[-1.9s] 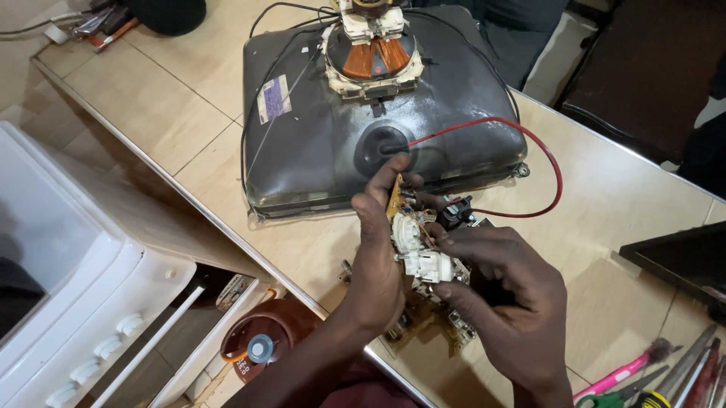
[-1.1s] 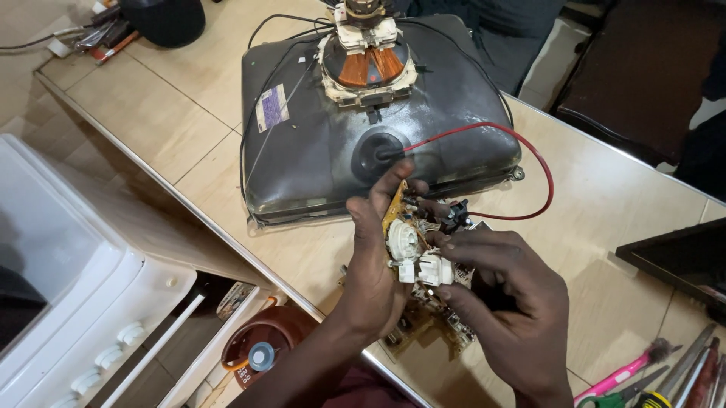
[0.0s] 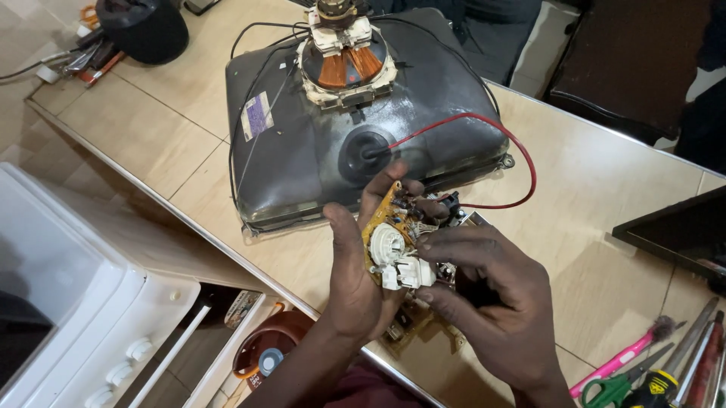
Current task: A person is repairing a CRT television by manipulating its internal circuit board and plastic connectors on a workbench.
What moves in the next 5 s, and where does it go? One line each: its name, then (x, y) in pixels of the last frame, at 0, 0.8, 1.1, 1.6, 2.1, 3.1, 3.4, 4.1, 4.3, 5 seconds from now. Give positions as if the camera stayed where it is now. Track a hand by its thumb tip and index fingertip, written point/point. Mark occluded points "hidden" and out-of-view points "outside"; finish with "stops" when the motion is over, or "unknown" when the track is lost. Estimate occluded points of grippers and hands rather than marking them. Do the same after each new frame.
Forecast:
small yellow circuit board with round white socket: (391, 231) (390, 230) (391, 233) (389, 241) (385, 244) (388, 246) (386, 246) (383, 235) (386, 232) (394, 234)
white plastic connector cover: (415, 272) (418, 281) (411, 282) (407, 299) (405, 305) (412, 304) (411, 305) (413, 312) (415, 311) (418, 287)
left hand: (327, 211)/(403, 169) (326, 209)/(397, 169) (329, 216)/(396, 168) (318, 246)/(395, 165) (305, 255)/(404, 168) (305, 258)/(396, 170) (304, 258)/(400, 172) (301, 225)/(384, 166) (309, 221)/(385, 164) (318, 227)/(394, 168)
right hand: (419, 290)/(426, 253) (423, 299)/(424, 261) (415, 297)/(416, 259) (410, 313)/(422, 276) (412, 314)/(425, 302) (401, 341)/(436, 294) (400, 339)/(433, 291) (401, 341)/(432, 296) (406, 343)/(436, 300) (421, 316)/(432, 276)

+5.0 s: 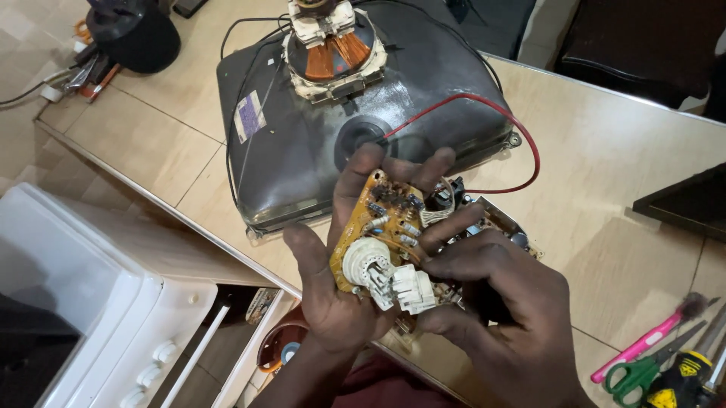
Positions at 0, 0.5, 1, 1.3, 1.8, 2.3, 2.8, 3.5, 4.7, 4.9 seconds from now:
small yellow circuit board with round white socket: (379, 237) (365, 233) (361, 226) (374, 236) (384, 254) (380, 261) (380, 263) (377, 259) (361, 264) (363, 264)
white plastic connector cover: (414, 289) (428, 287) (426, 288) (426, 301) (423, 308) (422, 315) (424, 313) (438, 308) (411, 313) (418, 314)
left hand: (294, 237)/(375, 164) (281, 229)/(364, 155) (277, 214)/(356, 147) (288, 236)/(375, 152) (298, 281)/(395, 185) (292, 289)/(387, 190) (303, 280)/(385, 191) (297, 287)/(385, 177) (288, 292)/(366, 198) (290, 290)/(370, 195)
right hand: (417, 321)/(429, 275) (435, 318)/(442, 270) (414, 321)/(458, 287) (411, 345)/(461, 307) (402, 350)/(456, 321) (405, 357)/(455, 335) (400, 344)/(457, 340) (447, 321)/(462, 314) (388, 328)/(436, 326) (395, 332)/(437, 329)

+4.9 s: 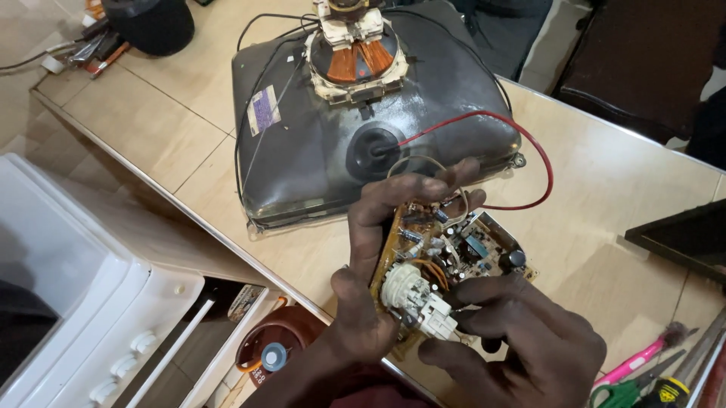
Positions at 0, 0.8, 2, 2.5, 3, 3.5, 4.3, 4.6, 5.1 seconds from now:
small yellow circuit board with round white socket: (408, 262) (400, 247) (400, 203) (402, 225) (404, 236) (398, 215) (404, 222) (412, 218) (421, 222)
white plastic connector cover: (438, 318) (470, 303) (508, 270) (456, 278) (454, 284) (464, 280) (433, 279) (432, 272) (457, 275)
left hand: (337, 282)/(417, 196) (334, 260)/(405, 175) (332, 182)/(401, 128) (335, 236)/(406, 147) (338, 254)/(412, 159) (316, 208)/(404, 138) (324, 210)/(415, 154) (333, 208)/(425, 146) (346, 220)/(426, 154)
right hand: (415, 334)/(455, 335) (496, 300)/(472, 273) (497, 298)/(525, 243) (440, 296)/(466, 256) (437, 303)/(453, 261) (455, 291)/(469, 260) (415, 298)/(451, 266) (415, 295)/(453, 264) (431, 296)/(482, 265)

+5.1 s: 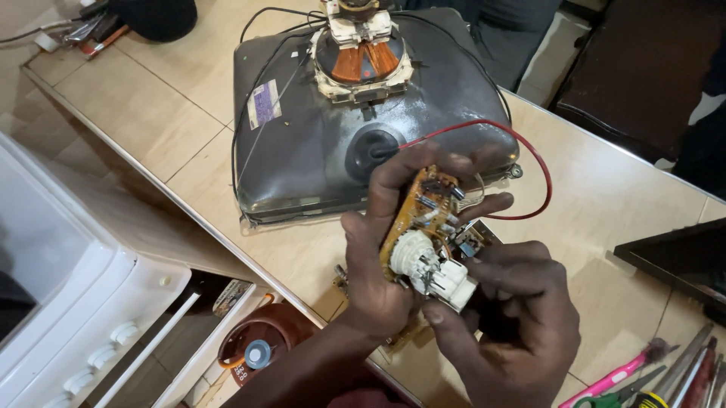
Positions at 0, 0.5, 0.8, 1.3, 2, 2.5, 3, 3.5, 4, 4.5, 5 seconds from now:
small yellow circuit board with round white socket: (422, 230) (412, 229) (417, 233) (410, 225) (400, 209) (414, 217) (408, 231) (416, 247) (412, 247) (411, 249) (389, 202)
white plastic connector cover: (453, 284) (447, 286) (448, 289) (459, 287) (468, 290) (449, 286) (451, 276) (468, 292) (458, 295) (466, 296) (516, 271)
left hand: (347, 223)/(431, 161) (335, 221)/(429, 162) (345, 227)/(432, 165) (331, 210)/(423, 152) (321, 185)/(412, 133) (349, 196)/(425, 134) (345, 229)/(409, 152) (350, 250)/(421, 181) (343, 248)/(423, 176) (328, 268)/(420, 180) (306, 182)/(386, 134)
right hand: (425, 304)/(478, 276) (423, 293)/(459, 273) (420, 300)/(463, 277) (436, 305)/(486, 278) (454, 289)/(470, 266) (449, 301)/(454, 255) (453, 296)/(485, 227) (462, 313)/(493, 280) (452, 319)/(479, 279) (466, 304)/(467, 274) (538, 288)/(503, 238)

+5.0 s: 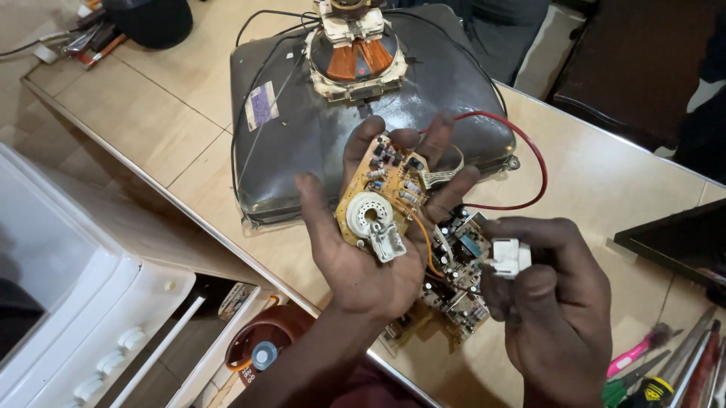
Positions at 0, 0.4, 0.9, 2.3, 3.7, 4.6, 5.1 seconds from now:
small yellow circuit board with round white socket: (382, 195) (394, 194) (396, 194) (459, 255) stops
white plastic connector cover: (509, 257) (522, 247) (528, 264) (449, 297) (456, 301) (456, 288) (448, 277)
left hand: (299, 178)/(376, 128) (312, 167)/(395, 144) (316, 168)/(400, 138) (447, 284)/(465, 264) (453, 317)/(466, 267) (448, 300)/(457, 281) (437, 283)/(440, 268)
right hand: (530, 272)/(496, 227) (536, 278)/(493, 215) (525, 256)/(499, 247) (456, 305)/(446, 258) (453, 317)/(467, 273) (466, 297)/(462, 281) (468, 278)/(456, 274)

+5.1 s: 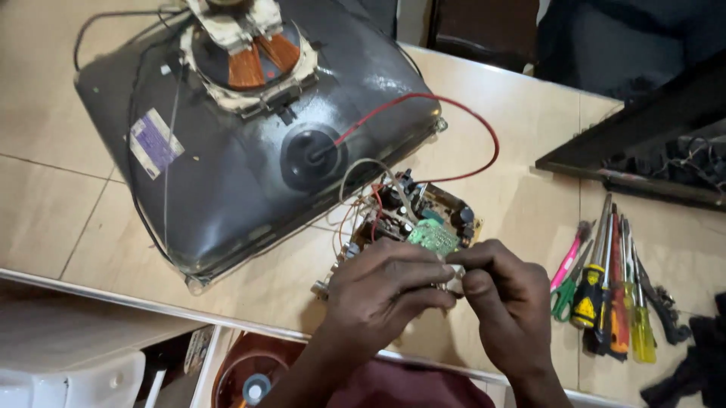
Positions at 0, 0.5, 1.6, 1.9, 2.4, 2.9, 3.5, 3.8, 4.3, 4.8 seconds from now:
small yellow circuit board with round white socket: (433, 238) (433, 238) (433, 238) (416, 232) (378, 220) (328, 204) (286, 221) (304, 214) (295, 228) (300, 220)
white plastic connector cover: (453, 278) (482, 305) (486, 300) (516, 280) (541, 279) (547, 268) (394, 247) (399, 244) (370, 259) (329, 278)
left hand: (452, 293)/(449, 277) (483, 313)/(469, 296) (446, 304)/(433, 267) (426, 292)/(463, 235) (439, 282)/(484, 253) (333, 241)/(325, 156) (193, 246)/(292, 166) (240, 223)/(310, 168) (222, 230)/(298, 170) (227, 229)/(306, 172)
right hand: (471, 272)/(448, 264) (484, 318)/(479, 282) (466, 312)/(487, 282) (502, 294)/(517, 263) (514, 286)/(541, 260) (536, 277)/(548, 243) (391, 260)/(381, 227) (408, 263)/(397, 226) (362, 271)/(362, 236) (315, 292)/(322, 245)

